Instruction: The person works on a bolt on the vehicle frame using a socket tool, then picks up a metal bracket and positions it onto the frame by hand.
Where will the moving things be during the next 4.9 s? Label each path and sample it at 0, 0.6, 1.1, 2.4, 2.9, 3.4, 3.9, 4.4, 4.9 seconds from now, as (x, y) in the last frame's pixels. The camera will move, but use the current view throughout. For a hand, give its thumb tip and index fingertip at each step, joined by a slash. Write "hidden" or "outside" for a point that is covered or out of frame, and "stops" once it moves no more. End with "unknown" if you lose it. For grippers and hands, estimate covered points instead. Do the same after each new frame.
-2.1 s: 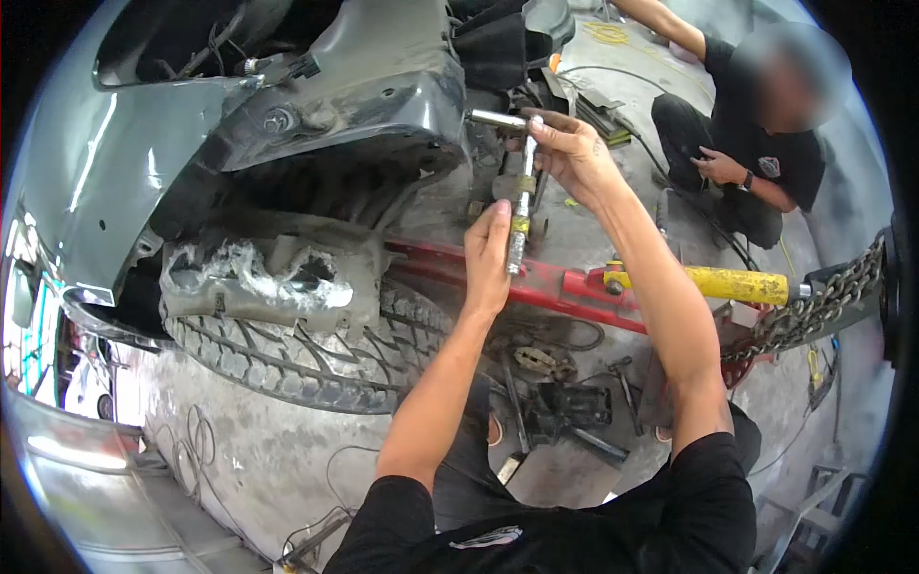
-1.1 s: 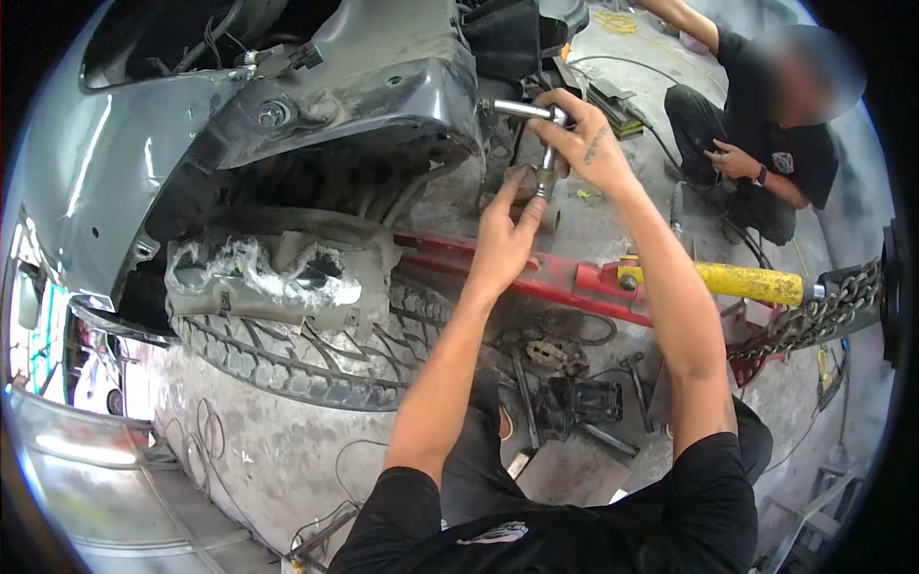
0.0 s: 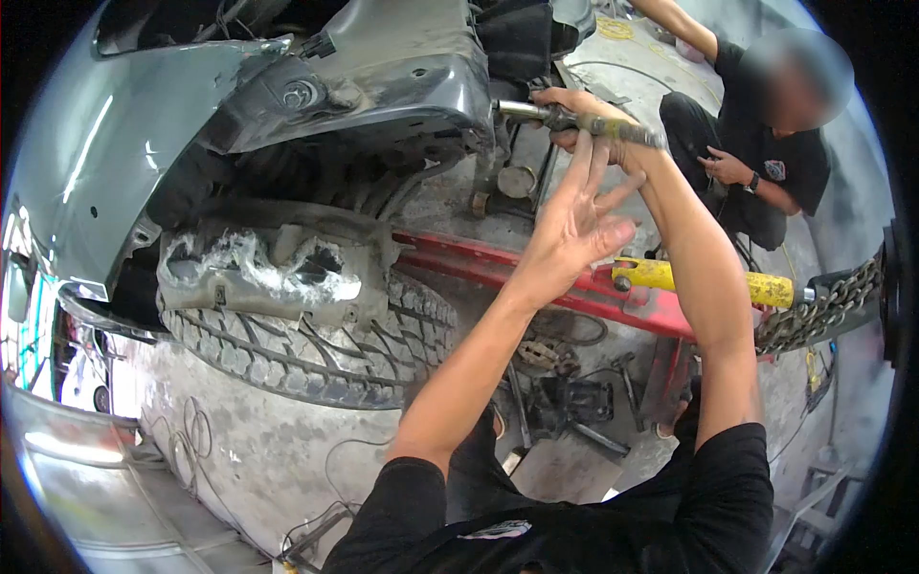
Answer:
ratchet wrench with deep socket and yellow tape: (592, 123) (583, 134) (555, 169) (592, 135) (540, 171) (566, 185) (584, 126) (593, 89) (555, 105)
left hand: (632, 226)/(591, 125) (625, 207)/(585, 118) (562, 209)/(549, 195) (622, 141)/(645, 154) (543, 216)/(544, 220) (562, 234)/(561, 243) (631, 133)/(657, 163) (613, 48)/(670, 81) (598, 2)/(668, 33)
right hand: (534, 84)/(534, 114) (544, 86)/(541, 110) (542, 98)/(544, 92) (559, 95)/(539, 98) (539, 109)/(532, 101) (564, 115)/(557, 112) (562, 102)/(545, 111) (578, 92)/(544, 93) (578, 82)/(553, 89)

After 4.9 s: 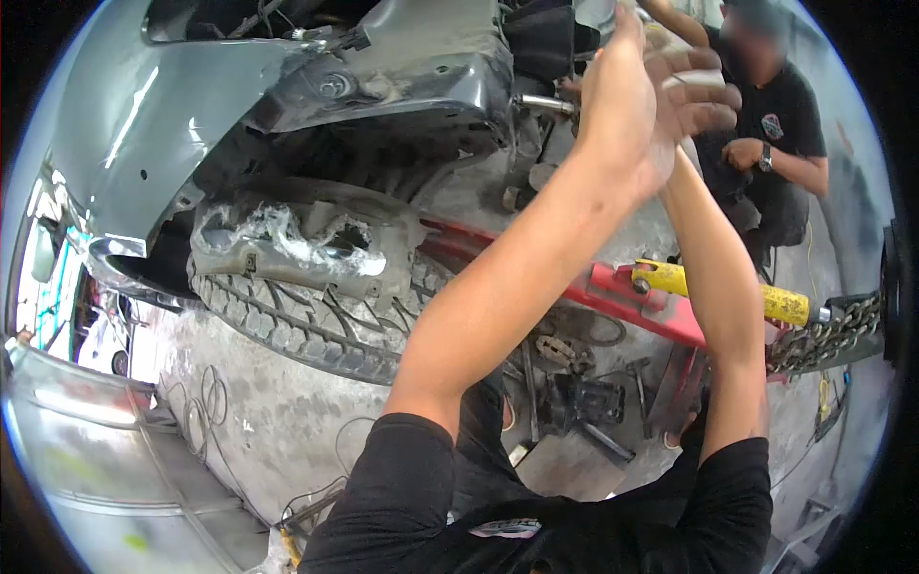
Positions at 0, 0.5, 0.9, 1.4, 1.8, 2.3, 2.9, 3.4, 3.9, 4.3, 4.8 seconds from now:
ratchet wrench with deep socket and yellow tape: (572, 103) (593, 115) (566, 172) (565, 138) (583, 174) (615, 113) (561, 152) (566, 172) (584, 176) (609, 119) (580, 103)
left hand: (606, 6)/(677, 36) (668, 122)/(646, 110) (562, 232)/(549, 212) (553, 166)/(555, 161) (587, 249)/(578, 225) (672, 124)/(664, 100) (535, 180)/(538, 174) (554, 228)/(558, 215) (588, 247)/(584, 215) (669, 130)/(664, 95) (669, 107)/(651, 90)
right hand: (596, 82)/(574, 89) (593, 93)/(572, 96) (561, 101)/(557, 106) (573, 111)/(579, 95) (578, 108)/(568, 115) (585, 108)/(560, 92) (561, 111)/(563, 96) (564, 109)/(562, 110) (577, 109)/(569, 121) (588, 109)/(566, 100) (579, 96)/(560, 89)

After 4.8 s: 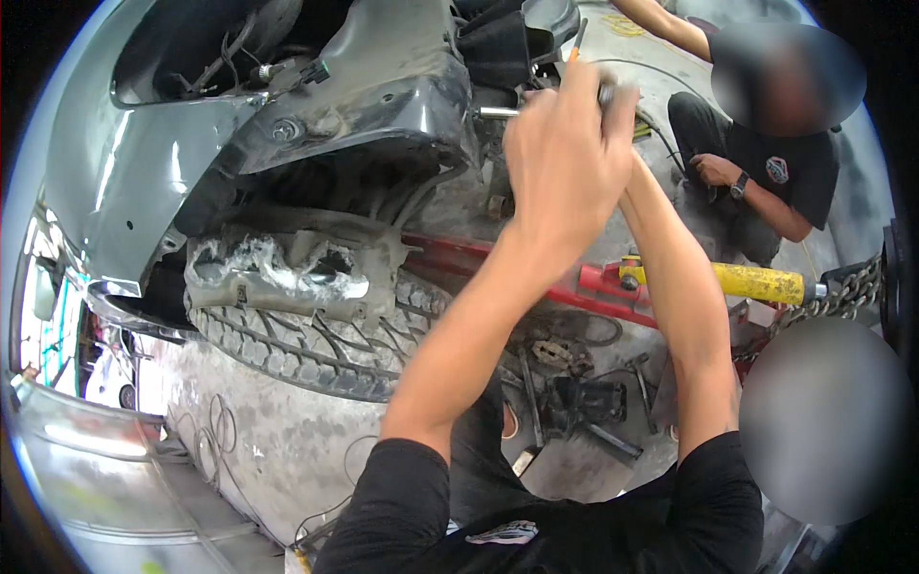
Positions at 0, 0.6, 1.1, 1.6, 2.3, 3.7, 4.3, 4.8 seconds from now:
ratchet wrench with deep socket and yellow tape: (534, 109) (525, 150) (540, 166) (570, 156) (551, 173) (506, 241) (502, 245) (497, 246)
left hand: (617, 101)/(597, 87) (526, 178)/(517, 168) (527, 232)/(505, 198) (611, 211)/(591, 162) (577, 228)/(569, 221) (510, 224)/(513, 218) (504, 222)/(511, 222) (497, 220)/(494, 209)
right hand: (538, 101)/(519, 97) (530, 126)/(525, 101) (553, 119)/(555, 111) (530, 104)/(521, 114) (528, 107)/(519, 110) (473, 101)/(477, 111) (488, 103)/(484, 109) (485, 103)/(482, 113)

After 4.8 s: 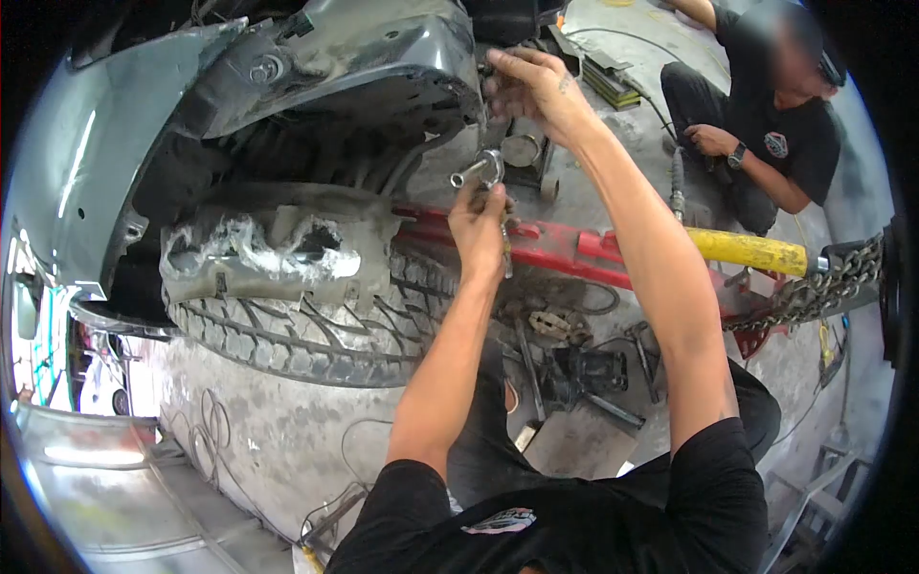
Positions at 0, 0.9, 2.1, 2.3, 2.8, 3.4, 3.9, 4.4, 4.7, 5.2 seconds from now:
ratchet wrench with deep socket and yellow tape: (501, 212) (501, 222) (499, 223) (502, 224) (504, 224) (499, 218) (503, 218) (551, 250) (621, 305) (571, 435)
steel bolt: (485, 70) (489, 69) (483, 68) (484, 66) (484, 65) (484, 67) (513, 61) (616, 285) (696, 322) (722, 321)
left hand: (502, 184)/(496, 173) (500, 182)/(493, 174) (499, 183)/(489, 173) (502, 183)/(492, 172) (503, 184)/(496, 177) (485, 176)/(497, 176) (481, 174)/(503, 177) (557, 215)/(569, 219) (628, 309)/(620, 306) (598, 434)/(593, 424)
right hand: (491, 55)/(486, 67) (493, 62)/(490, 68) (500, 52)/(492, 58) (489, 70)/(485, 71) (490, 64)/(485, 64) (498, 53)/(488, 58) (521, 62)/(508, 47) (621, 286)/(613, 275) (707, 331)/(702, 324) (729, 326)/(731, 313)

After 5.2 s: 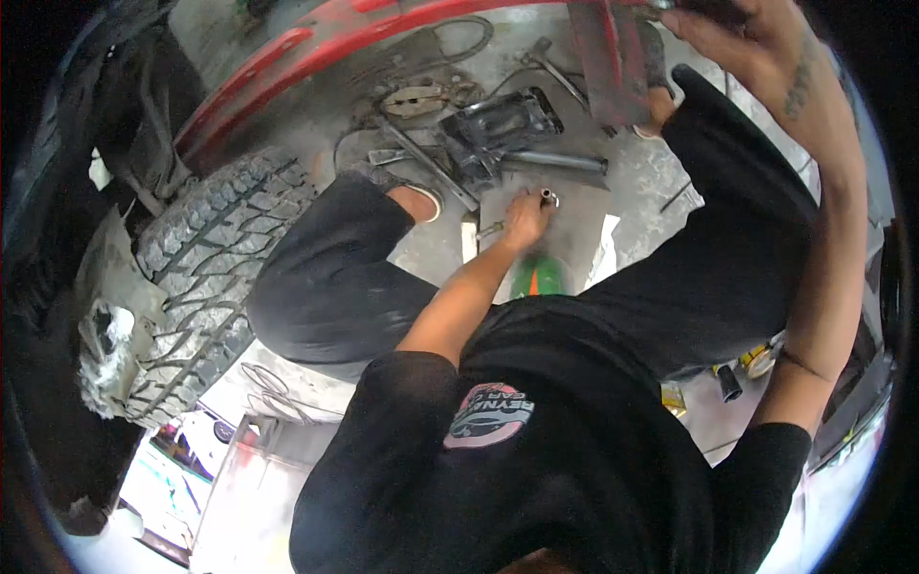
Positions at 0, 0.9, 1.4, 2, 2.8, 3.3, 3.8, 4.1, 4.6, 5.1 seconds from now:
black slotted metal bracket: (498, 126) (498, 126) (498, 126) (493, 134) (388, 213) (174, 214) (174, 227) (228, 276) (156, 403) (72, 347)
small flat metal plate: hidden (410, 135) (205, 209) (201, 228) (193, 219) (167, 325) (81, 236) (57, 198) (43, 154) (47, 140)
left hand: (551, 204)/(539, 191) (380, 117)/(409, 102) (169, 212)/(171, 196) (170, 230)/(165, 207) (189, 222)/(171, 182) (161, 321)/(144, 316) (180, 339)/(172, 326) (49, 210)/(51, 194) unknown
right hand: (683, 24)/outside (431, 112)/(422, 102) (511, 136)/(500, 120) (495, 165)/(487, 130) (254, 195)/(315, 219) (166, 240)/(196, 180) (184, 265)/(160, 166) (263, 369)/(207, 321) (235, 525)/(188, 517) (73, 411)/(60, 412)

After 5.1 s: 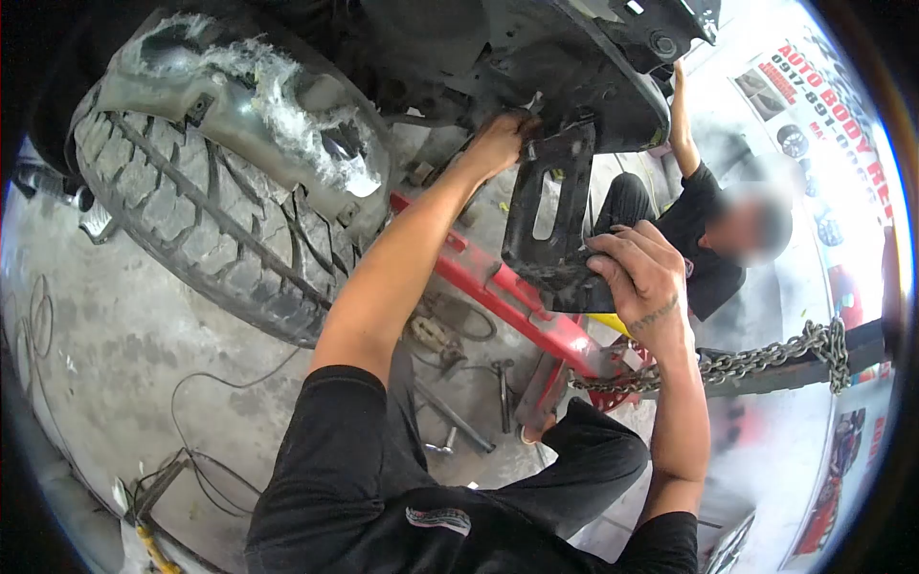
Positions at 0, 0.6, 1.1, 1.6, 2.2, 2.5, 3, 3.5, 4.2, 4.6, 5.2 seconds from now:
black slotted metal bracket: (553, 227) (539, 266) (512, 363) (532, 362) (559, 361) (556, 272) (538, 192) (542, 171) (520, 197) (532, 203) (539, 196)
small flat metal plate: (526, 123) (528, 123) (530, 130) (526, 129) (522, 129) (516, 128) (513, 122) (536, 106) (473, 144) (467, 143) (500, 148)
right hand: (596, 260)/(601, 243) (587, 317)/(596, 301) (557, 344)/(536, 358) unknown

